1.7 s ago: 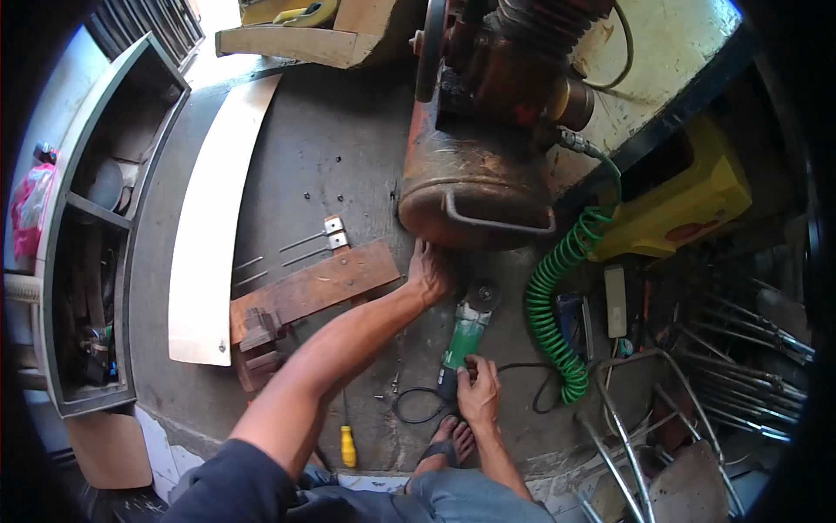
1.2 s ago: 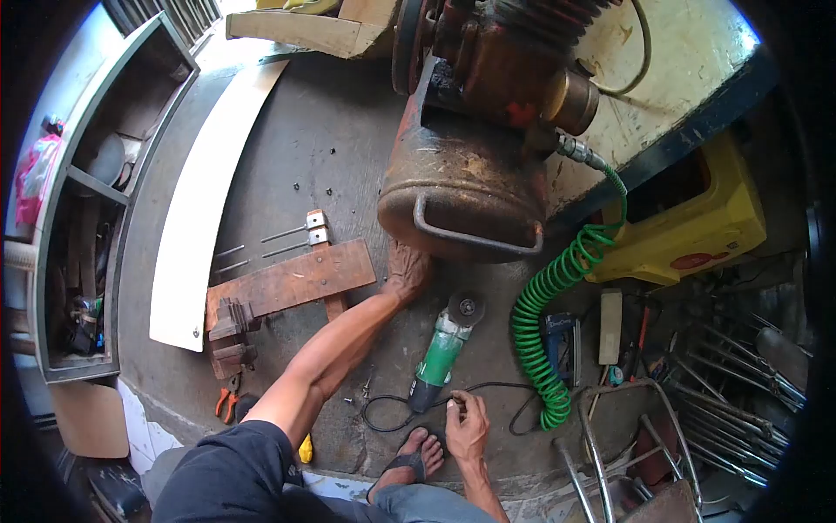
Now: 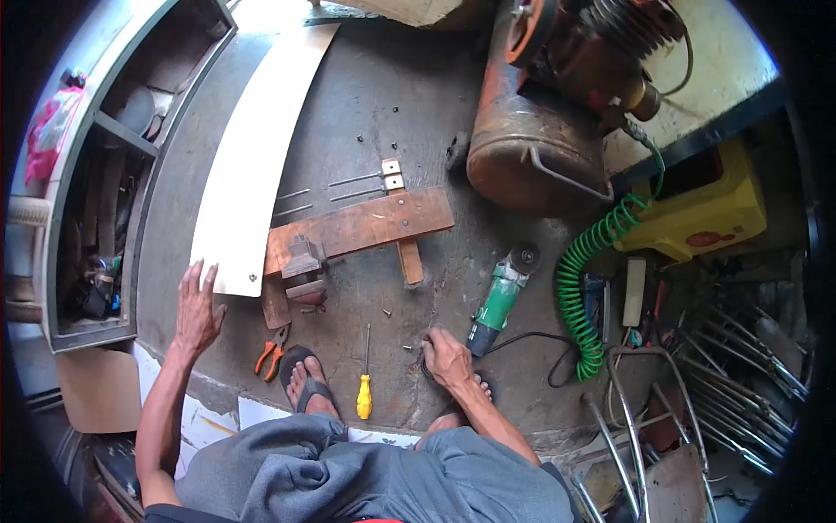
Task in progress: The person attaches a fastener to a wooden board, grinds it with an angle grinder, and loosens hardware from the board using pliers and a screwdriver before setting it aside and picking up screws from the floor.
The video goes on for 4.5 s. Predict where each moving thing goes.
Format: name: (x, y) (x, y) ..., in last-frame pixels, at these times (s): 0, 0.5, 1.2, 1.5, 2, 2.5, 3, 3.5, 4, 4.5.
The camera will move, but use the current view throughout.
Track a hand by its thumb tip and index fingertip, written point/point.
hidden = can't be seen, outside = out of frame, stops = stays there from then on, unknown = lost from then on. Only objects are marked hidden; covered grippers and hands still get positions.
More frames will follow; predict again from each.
long pale plywood board: (253, 157) (243, 132) (276, 149) (276, 144) (285, 147) stops
small metal screw: hidden (450, 297) (284, 264) (280, 280) (316, 287) (324, 291) (311, 299) (310, 296) (313, 292) (320, 300)
left hand: (216, 305)/(213, 265) (191, 250)/(182, 195) (257, 344)/(246, 287) (263, 337)/(249, 281) (267, 337)/(247, 259) (271, 341)/(293, 288) (267, 340)/(284, 294) (272, 337)/(273, 286) (277, 341)/(279, 290) (283, 338)/(279, 288)
right hand: (427, 343)/(429, 335) (452, 304)/(457, 292) (296, 280)/(290, 249) (293, 301)/(285, 264) (320, 304)/(313, 269) (330, 308)/(321, 271) (316, 316)/(310, 278) (315, 311)/(306, 277) (321, 301)/(307, 284) (333, 285)/(305, 288)

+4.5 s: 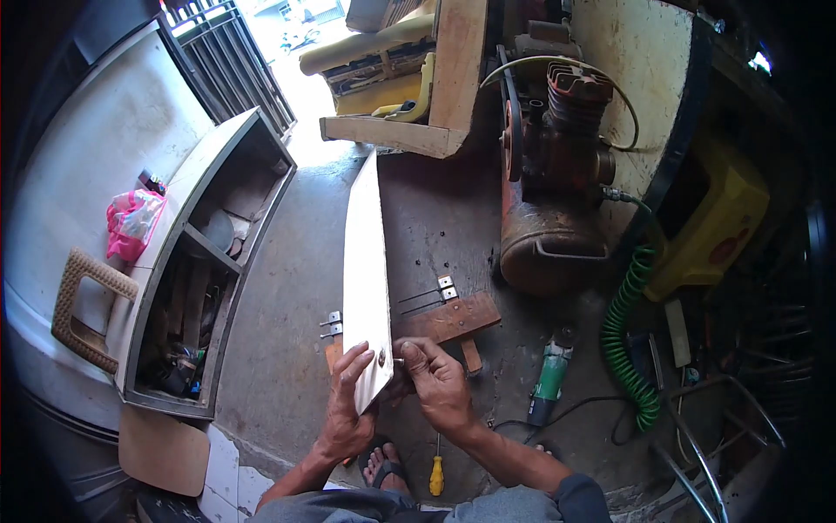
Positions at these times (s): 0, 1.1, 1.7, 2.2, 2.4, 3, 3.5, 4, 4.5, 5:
small metal screw: (398, 360) (406, 357) (407, 361) (412, 360) (411, 358) (418, 359) (410, 360) hidden hidden hidden
right hand: (407, 348)/(388, 355) (410, 364)/(402, 348) (416, 353)/(396, 362) (419, 352)/(400, 363) (419, 356)/(401, 361) (438, 340)/(405, 365) (416, 349)/(397, 370) (432, 352)/(402, 377) (437, 341)/(412, 362) (431, 356)/(409, 362)

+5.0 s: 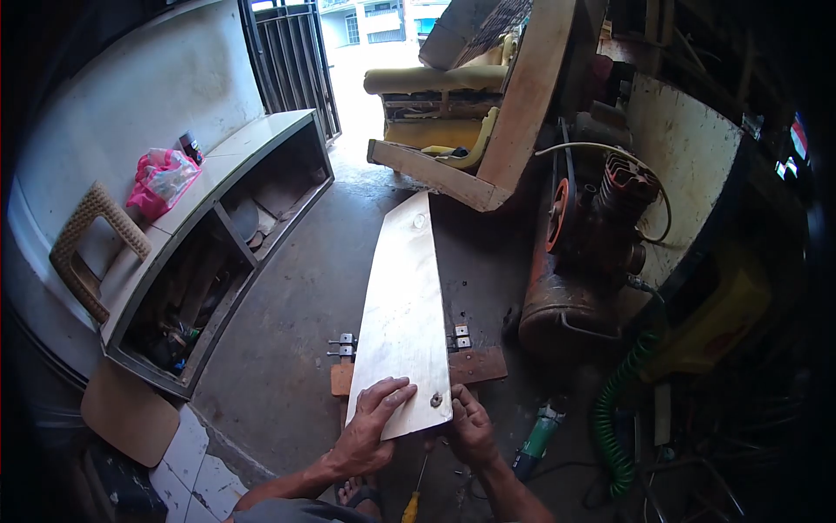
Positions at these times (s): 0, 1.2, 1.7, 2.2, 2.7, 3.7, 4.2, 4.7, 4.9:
long pale plywood board: (404, 311) (404, 314) (401, 314) (403, 317) (404, 318) (409, 317) (403, 290) (380, 282) (378, 283)
left hand: (385, 434)/(414, 390) (383, 437)/(416, 396) (382, 437)/(415, 396) (388, 434)/(414, 396) (383, 439)/(415, 396) (395, 438)/(427, 398) (387, 387)/(410, 349) (345, 382)/(356, 348) (346, 382)/(357, 348)
right hand: (457, 400)/(432, 400) (473, 393)/(430, 399) (483, 387)/(426, 405) (469, 397)/(414, 415) (478, 386)/(422, 396) (466, 400)/(444, 419) (505, 436)/(510, 438) (408, 507)/(416, 492) (398, 515)/(401, 496)

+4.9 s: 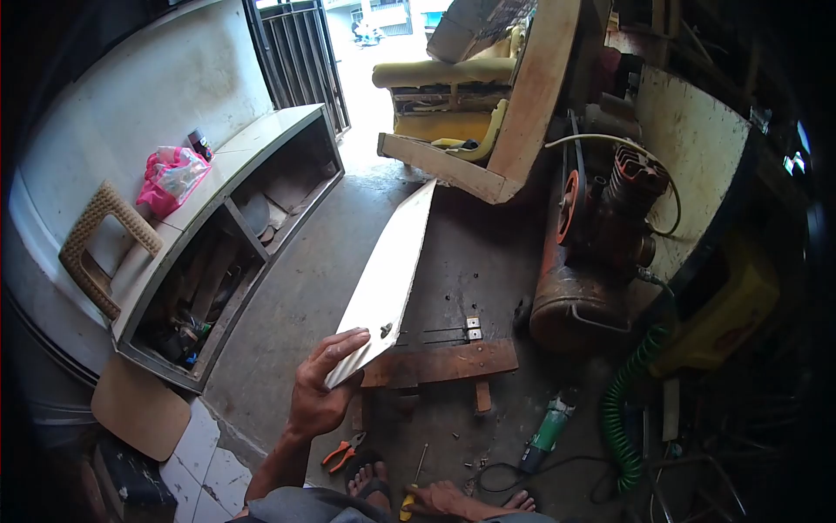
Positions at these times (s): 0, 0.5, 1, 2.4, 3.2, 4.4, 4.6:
long pale plywood board: (389, 275) (381, 269) (381, 268) (383, 270) (425, 311) stops
yellow-handled screwdriver: (413, 489) (435, 403) (416, 382) (430, 389) (482, 439) stops
green angle grinder: (549, 430) (549, 430) (549, 430) (549, 430) (551, 427) (561, 440) (561, 442)
left hand: (358, 373)/(369, 339) (333, 369)/(348, 332) (331, 374)/(345, 332) (319, 388)/(356, 344) (435, 420)/(450, 410) (512, 506)/(517, 454) (504, 506)/(518, 459)
right hand: (407, 507)/(410, 488) (443, 432)/(453, 402) (442, 414)/(443, 382) (449, 410)/(444, 387) (544, 421)/(562, 421) (581, 443)/(562, 421) (580, 443)/(560, 424)

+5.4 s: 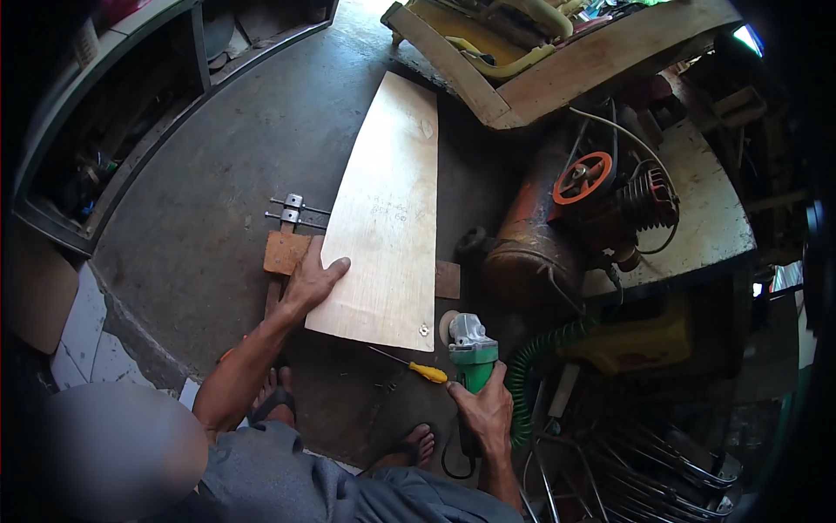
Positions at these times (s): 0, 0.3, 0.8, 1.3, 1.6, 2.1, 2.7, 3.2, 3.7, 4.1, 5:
right hand: (454, 386)/(492, 367) (454, 383)/(491, 358) (457, 382)/(497, 351) stops

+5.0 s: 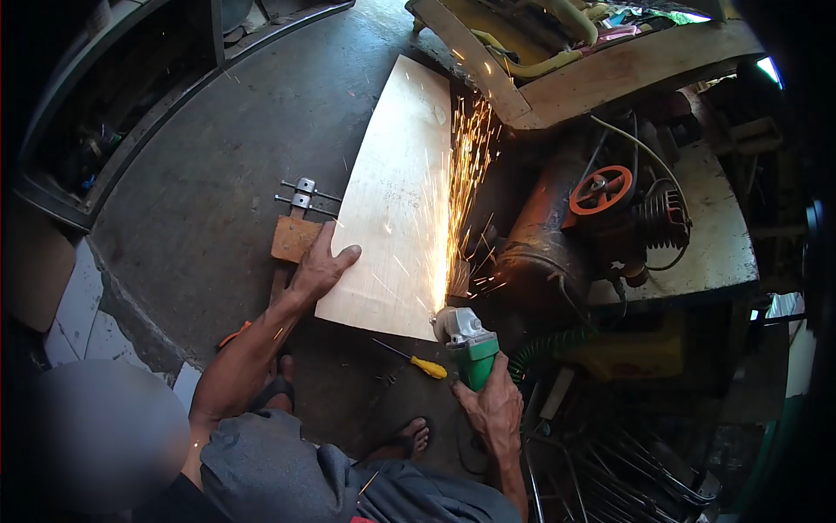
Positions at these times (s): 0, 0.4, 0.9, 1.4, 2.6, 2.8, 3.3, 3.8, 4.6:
green angle grinder: (475, 360) (475, 358) (475, 358) (476, 357) (477, 353) (477, 354) (475, 357) (477, 357) (458, 393)
left hand: (355, 248)/(347, 231) (355, 248)/(347, 230) (355, 248)/(347, 231) (356, 248)/(347, 231) (355, 247)/(347, 233) (355, 247)/(346, 232) (356, 247)/(346, 231) (356, 248)/(347, 232) (376, 264)/(367, 237)
right hand: (458, 384)/(498, 352) (457, 383)/(496, 352) (456, 383)/(498, 350) (457, 382)/(496, 351) (457, 377)/(497, 345) (458, 378)/(496, 346) (459, 382)/(497, 349) (461, 383)/(499, 351) (450, 391)/(458, 380)

